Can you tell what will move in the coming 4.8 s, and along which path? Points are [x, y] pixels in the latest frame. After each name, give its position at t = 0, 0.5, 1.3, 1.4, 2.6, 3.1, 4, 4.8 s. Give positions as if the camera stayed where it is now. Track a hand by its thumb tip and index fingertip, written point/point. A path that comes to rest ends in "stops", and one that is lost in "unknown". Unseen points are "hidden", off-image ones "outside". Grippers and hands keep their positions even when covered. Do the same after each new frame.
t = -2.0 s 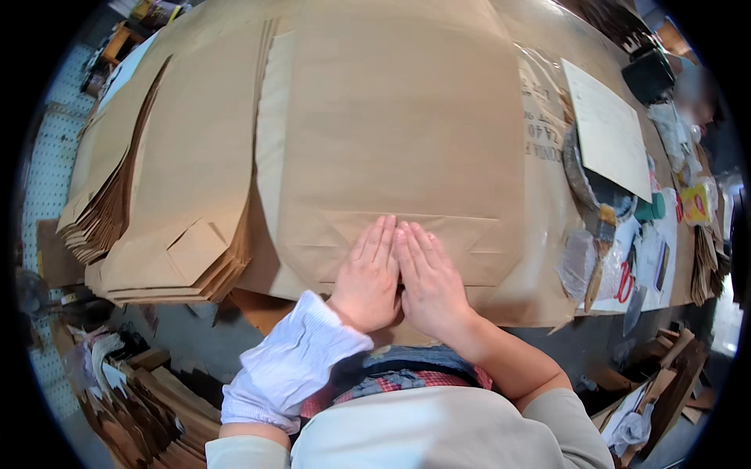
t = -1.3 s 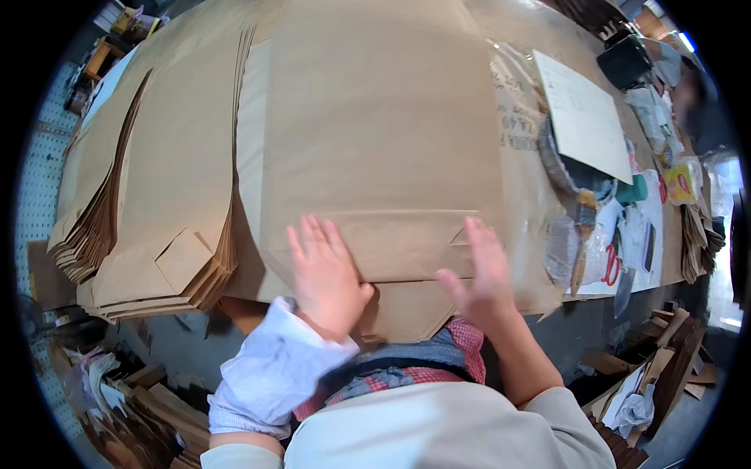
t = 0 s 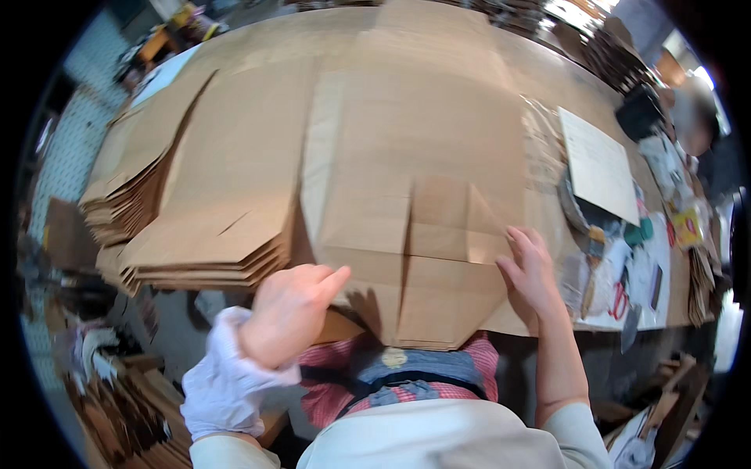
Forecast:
brown paper bag: [420, 182] [434, 173] [436, 172] [440, 174] [437, 172] [436, 181] [438, 164] [442, 167]
wooden-handled glue brush: [593, 264] [593, 264] [593, 264] [593, 264] [593, 264] [593, 264] [593, 264] [626, 231]
left hand: [317, 284]/[338, 254] [362, 225]/[363, 222] [382, 254]/[386, 209] [399, 228]/[394, 197] [430, 196]/[424, 195] [372, 260]/[373, 246] [395, 263]/[388, 252] [367, 305]/[375, 262]
right hand: [503, 261]/[510, 235] [498, 245]/[496, 238] [481, 254]/[482, 231] [485, 241]/[486, 226] [455, 297]/[461, 276] [505, 290]/[501, 263] [508, 267]/[507, 256] [625, 227]/[624, 226]

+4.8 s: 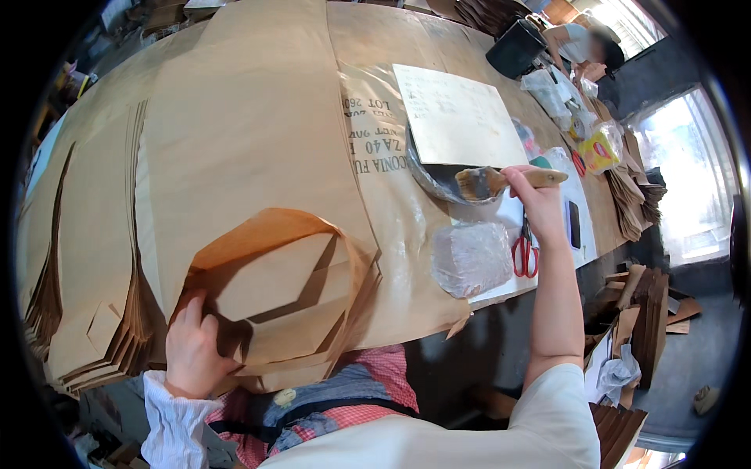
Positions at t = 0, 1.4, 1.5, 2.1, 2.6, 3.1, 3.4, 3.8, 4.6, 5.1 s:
brown paper bag: [252, 188] [230, 202] [231, 198] [232, 201] [241, 199] [241, 193] [237, 198] [239, 207] [234, 201] [230, 198]
wooden-handled glue brush: [507, 179] [345, 289] [359, 284] [323, 257] [260, 288] [362, 202] [300, 212] [289, 219] [342, 361] [264, 361]
left hand: [228, 358]/[213, 317] [255, 350]/[226, 275] [247, 348]/[229, 297] [230, 324]/[224, 312] [234, 285]/[220, 282] [239, 286]/[239, 289] [258, 293]/[255, 291] [238, 290]/[215, 256] unknown
right hand: [502, 177]/[502, 175] [341, 278]/[344, 284] [348, 280]/[347, 283] [316, 256]/[314, 251] [254, 282]/[259, 291] [372, 212]/[353, 206] [329, 214]/[302, 205] [321, 217]/[294, 212] [346, 369]/[332, 359] [277, 372]/[256, 362]

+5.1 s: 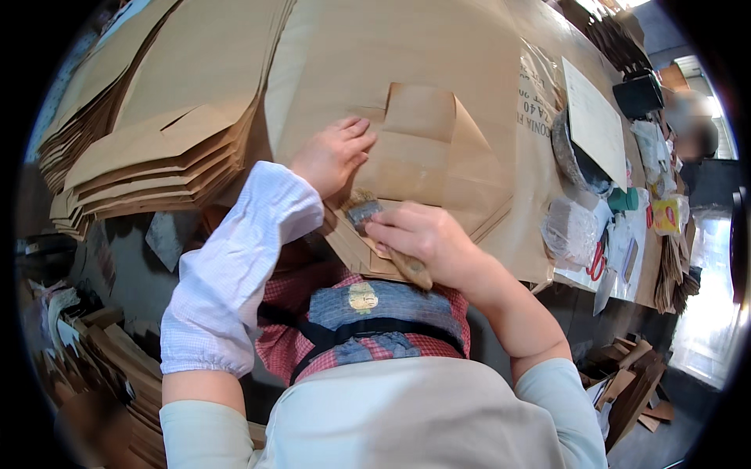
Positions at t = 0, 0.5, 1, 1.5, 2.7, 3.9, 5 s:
brown paper bag: [405, 76] [396, 83] [406, 85] [404, 85] [395, 93] [407, 94] [408, 90]
wooden-handled glue brush: [385, 237] [463, 305] [502, 218] [476, 97] [580, 213] stops
left hand: [363, 157]/[370, 134] [359, 156]/[372, 134] [357, 160]/[373, 137] [358, 166]/[371, 140] [340, 127]/[339, 108] [324, 217]/[337, 207] [375, 208]/[375, 147]
right hand: [393, 254]/[379, 234] [455, 299]/[452, 286] [485, 223]/[483, 210] [462, 95]/[461, 94] [481, 160]/[481, 157] [464, 236]/[466, 224] [402, 221]/[425, 167]

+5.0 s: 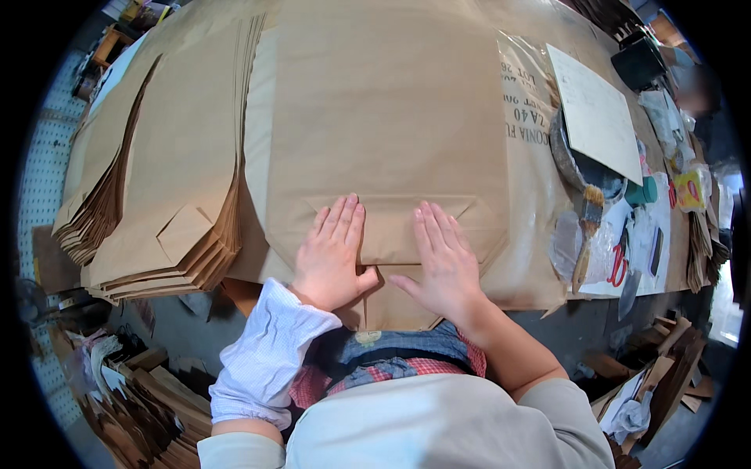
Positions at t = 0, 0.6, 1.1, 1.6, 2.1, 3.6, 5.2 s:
brown paper bag: [390, 123] [266, 92] [173, 158] [187, 145] stops
brown paper bag: hidden [423, 109] [378, 117] [380, 150] [387, 135] [383, 132] [379, 142]
left hand: [369, 262]/[358, 204] [268, 206]/[267, 192] [152, 261]/[159, 239] [157, 280]/[163, 248] [317, 208]/[317, 202] [359, 204]/[350, 178] [341, 237]/[342, 221]
right hand: [397, 271]/[410, 215] [430, 228]/[426, 202] [436, 220]/[431, 207] [454, 225]/[451, 206] [464, 207]/[464, 194] [368, 207]/[372, 193] [474, 258]/[461, 224]

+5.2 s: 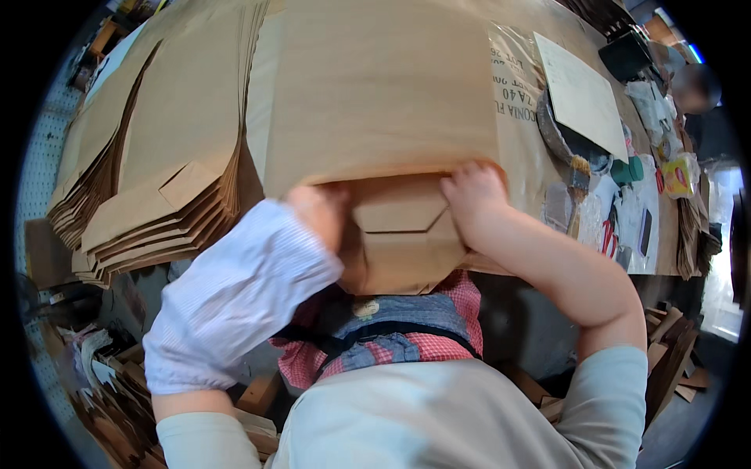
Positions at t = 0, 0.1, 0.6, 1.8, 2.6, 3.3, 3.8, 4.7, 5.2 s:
brown paper bag: [381, 111] [388, 114] [382, 100] [400, 95] [383, 96] [381, 95] [377, 96] [377, 95] [384, 98]
wooden-handled glue brush: [576, 199] [576, 199] [576, 199] [612, 162] [433, 202] [491, 211] [437, 188] [479, 209] [439, 143]
left hand: [342, 201]/[343, 187] [329, 206]/[328, 183] [334, 218]/[345, 190] [327, 258]/[329, 203] [353, 256]/[341, 152] [347, 250]/[336, 196] [340, 238]/[333, 209] [339, 187]/[336, 183] [364, 201]/[360, 171]
right hand: [470, 226]/[457, 194] [476, 230]/[465, 193] [460, 241]/[452, 231] [611, 155]/[610, 155] [444, 184]/[438, 188] [484, 204]/[481, 207] [439, 189]/[432, 179] [478, 198]/[477, 202] [468, 149]/[443, 133]

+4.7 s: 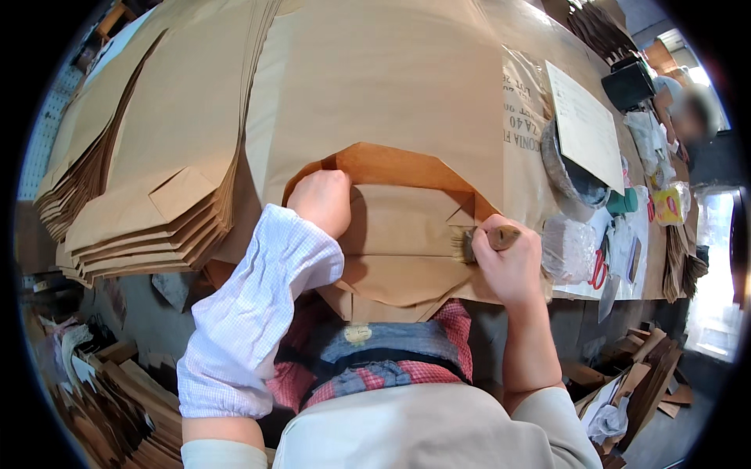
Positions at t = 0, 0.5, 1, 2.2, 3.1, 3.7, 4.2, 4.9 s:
brown paper bag: [387, 111] [395, 115] [392, 128] [385, 115] [389, 130] [391, 140] [403, 117] [394, 108]
wooden-handled glue brush: [485, 240] [447, 168] [434, 179] [388, 308] [416, 358] [429, 341] [476, 165] [418, 134]
left hand: [339, 205]/[336, 201] [370, 226]/[368, 193] [349, 246]/[342, 200] [349, 208]/[356, 180] unknown
right hand: [484, 230]/[483, 233] [476, 176]/[453, 158] [462, 175]/[441, 161] [389, 318]/[374, 297] [414, 358]/[407, 345] [422, 347]/[418, 336] [463, 161]/[463, 160] [411, 141]/[412, 128]

